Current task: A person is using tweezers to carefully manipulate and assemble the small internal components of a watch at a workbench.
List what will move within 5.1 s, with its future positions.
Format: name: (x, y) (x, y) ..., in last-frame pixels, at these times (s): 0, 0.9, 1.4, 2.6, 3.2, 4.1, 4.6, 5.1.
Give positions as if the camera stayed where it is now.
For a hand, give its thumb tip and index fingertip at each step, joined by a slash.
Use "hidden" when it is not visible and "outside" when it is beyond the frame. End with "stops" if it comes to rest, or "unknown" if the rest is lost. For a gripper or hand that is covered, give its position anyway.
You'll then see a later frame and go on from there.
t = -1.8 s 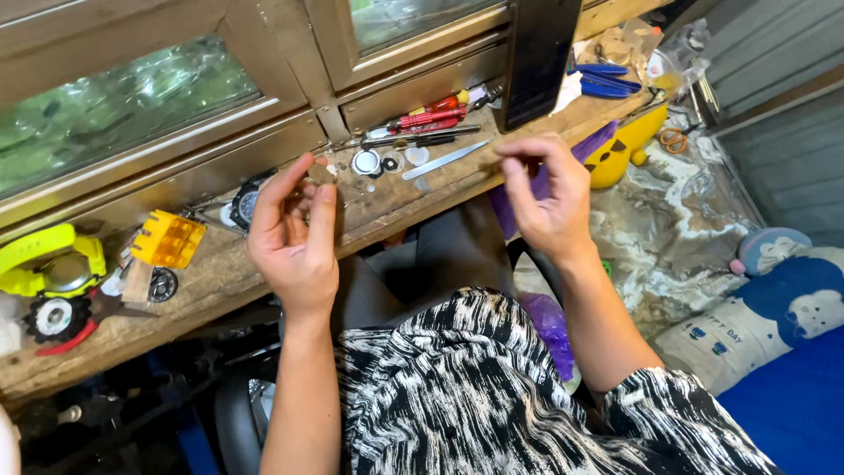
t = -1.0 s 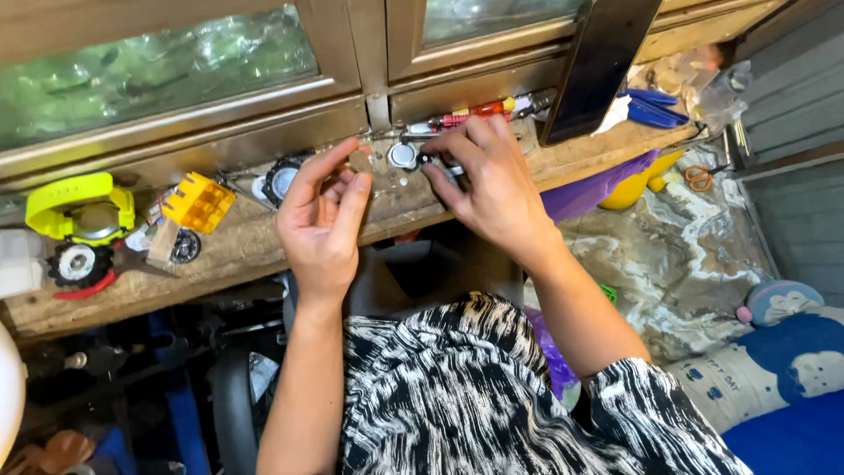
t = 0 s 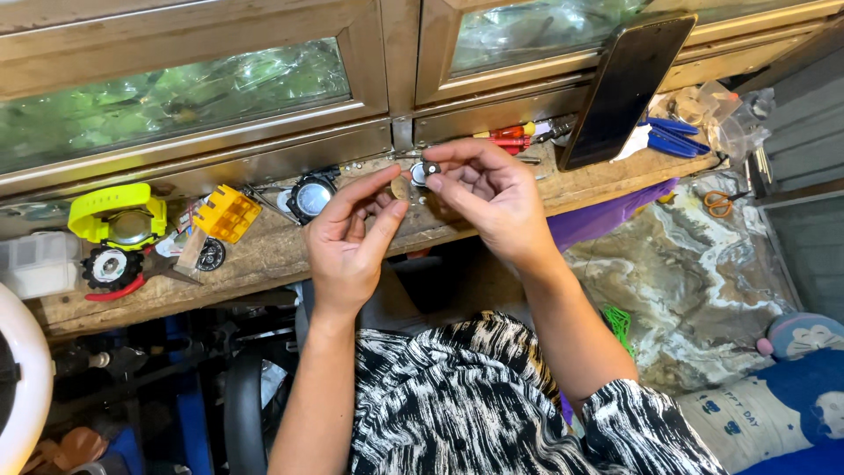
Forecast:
small dark watch movement: (431, 169) (421, 183) (413, 188) (404, 192) (399, 193) (395, 188) (395, 187) (402, 186)
left hand: (407, 204)/(392, 168) (409, 202)/(395, 167) (410, 206)/(400, 171) (407, 202)/(397, 171) (402, 203)/(394, 176) (387, 194)/(392, 172) (389, 190)/(396, 172) (393, 196)/(392, 165)
right hand: (431, 184)/(433, 156) (419, 194)/(416, 171) (418, 197)/(418, 186) (411, 202)/(409, 204) (402, 217)/(401, 204) (406, 185)/(409, 168) (401, 189)/(409, 179) (410, 190)/(418, 181)

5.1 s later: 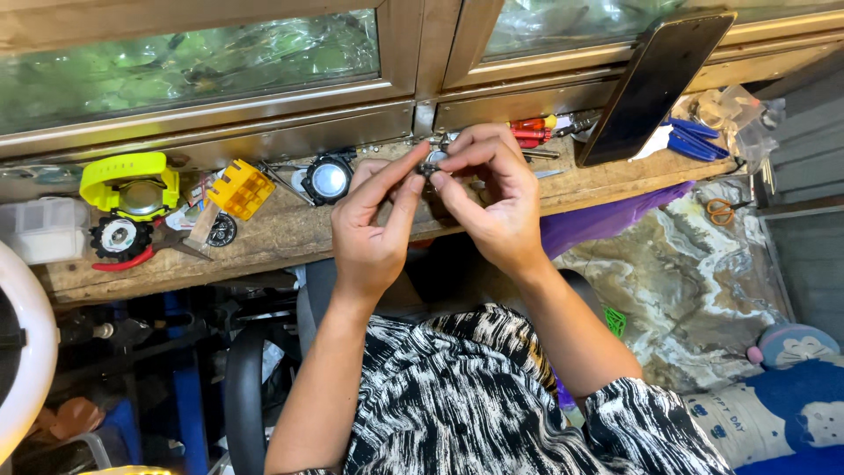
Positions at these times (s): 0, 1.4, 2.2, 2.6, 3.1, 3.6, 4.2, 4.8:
small blue watch dial: (425, 169) (423, 191) (412, 198) (367, 207) (399, 222) (418, 263) (441, 274) (447, 288)
small dark watch movement: (427, 168) (424, 190) hidden hidden (399, 220) (417, 257) (442, 270) (448, 284)
left hand: (419, 176)/(421, 144) (412, 201)/(409, 169) (409, 215)/(398, 184) (358, 215)/(353, 187) (393, 227)/(387, 217) (400, 266)/(403, 256) (425, 280)/(431, 267) (434, 286)/(437, 283)
right hand: (435, 172)/(445, 163) (435, 201)/(450, 165) (419, 210)/(434, 190) (437, 187)/(438, 180) (403, 225)/(402, 211) (430, 264)/(438, 240) (441, 281)/(451, 255) (451, 287)/(459, 267)

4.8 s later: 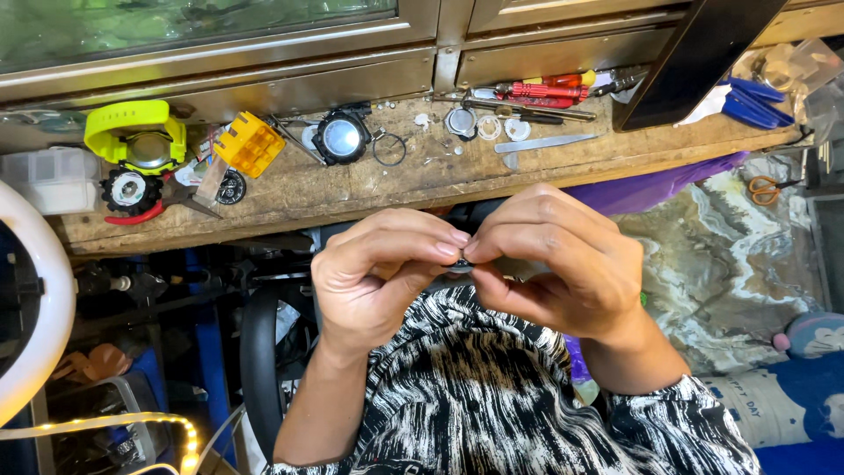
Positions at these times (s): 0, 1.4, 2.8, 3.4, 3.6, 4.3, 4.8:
small blue watch dial: (460, 265) (406, 176) stops
steel tweezers: (543, 141) (543, 141) (537, 142) (584, 140) (585, 130) (515, 137) (513, 137)
left hand: (446, 262)/(449, 259) (416, 197)/(405, 166) (404, 176)/(401, 162) (408, 178)/(399, 164) (408, 179)/(399, 166) stops
right hand: (464, 265)/(475, 244) (416, 169)/(430, 193) (547, 142)/(533, 122) (547, 138)/(569, 131) (541, 135)/(553, 125) (478, 139)/(482, 133) (475, 140)/(482, 135)

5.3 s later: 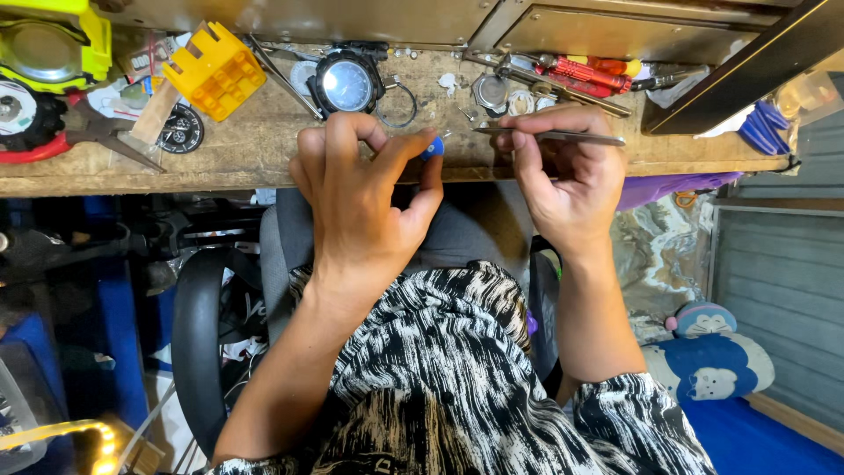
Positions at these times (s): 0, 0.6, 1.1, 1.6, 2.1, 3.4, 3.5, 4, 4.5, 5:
small blue watch dial: (433, 148) (433, 151) (433, 148) (438, 147) (442, 147) hidden hidden (470, 149) (442, 146) (429, 141)
steel tweezers: (551, 135) (524, 145) (534, 135) (558, 114) (567, 111) (565, 170) (567, 170) (570, 169) (522, 186) (503, 189)
left hand: (432, 155)/(429, 144) (435, 163)/(430, 142) (433, 160)/(429, 140) (468, 141)/(450, 119) (479, 116)/(476, 113) (474, 122)/(474, 116) (478, 124)/(478, 117) (461, 129)/(451, 111) (442, 169)/(419, 140) (424, 158)/(420, 132)
right hand: (521, 134)/(526, 128) (489, 141)/(502, 136) (505, 130)/(518, 127) (538, 106)/(544, 102) (536, 111)/(541, 103) (531, 163)/(520, 152) (536, 163)/(521, 155) (546, 167)/(524, 155) (510, 190)/(481, 181) (494, 192)/(468, 187)

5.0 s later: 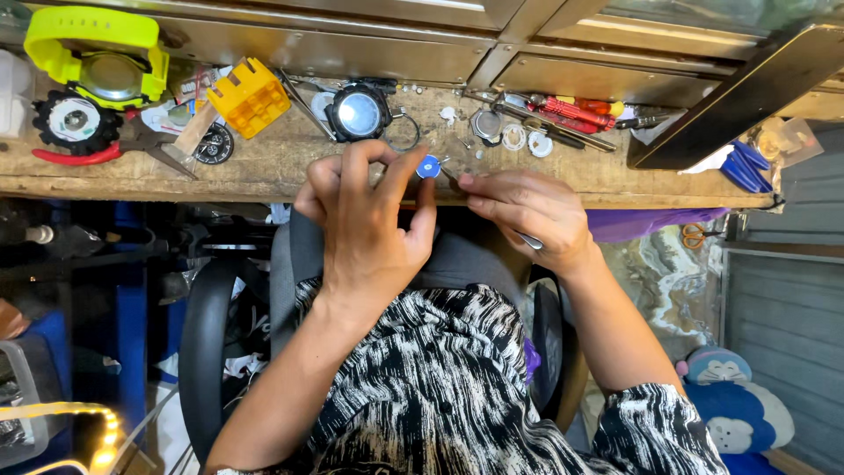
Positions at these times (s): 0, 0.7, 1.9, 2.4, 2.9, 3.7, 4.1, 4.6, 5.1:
steel tweezers: (491, 208) (484, 204) (479, 205) (480, 204) (506, 197) (535, 180) (470, 192) (461, 192) (460, 188)
right hand: (483, 211)/(461, 207) (484, 212)/(465, 202) (479, 214)/(462, 202) (483, 214)/(462, 202) (493, 191)/(490, 190) (536, 185)/(539, 178) (471, 195)/(455, 161) (466, 203)/(449, 170) (466, 197)/(447, 170)

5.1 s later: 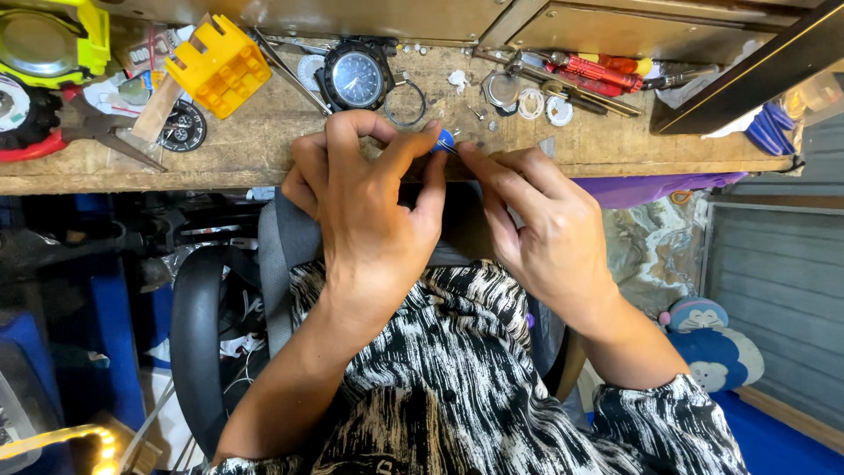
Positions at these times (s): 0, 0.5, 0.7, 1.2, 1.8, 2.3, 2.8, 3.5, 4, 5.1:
steel tweezers: (480, 172) (475, 171) (475, 171) (471, 171) (533, 155) (522, 161) (524, 151) (507, 150) (505, 143) (541, 149)
left hand: (441, 159)/(440, 146) (439, 157)/(438, 144) (439, 155)/(438, 145) (439, 152)/(440, 142) (444, 156)/(447, 131) (458, 156)/(443, 127) (445, 152)/(451, 121) (436, 147)/(429, 115) (434, 152)/(423, 114) (473, 151)/(495, 132)
right hand: (487, 181)/(465, 150) (488, 186)/(461, 149) (490, 187)/(461, 147) (500, 193)/(456, 144) (533, 162)/(520, 129) (519, 165)/(512, 144) (527, 152)/(514, 130) (509, 157)/(495, 128) (518, 146)/(493, 125) (527, 151)/(504, 145)

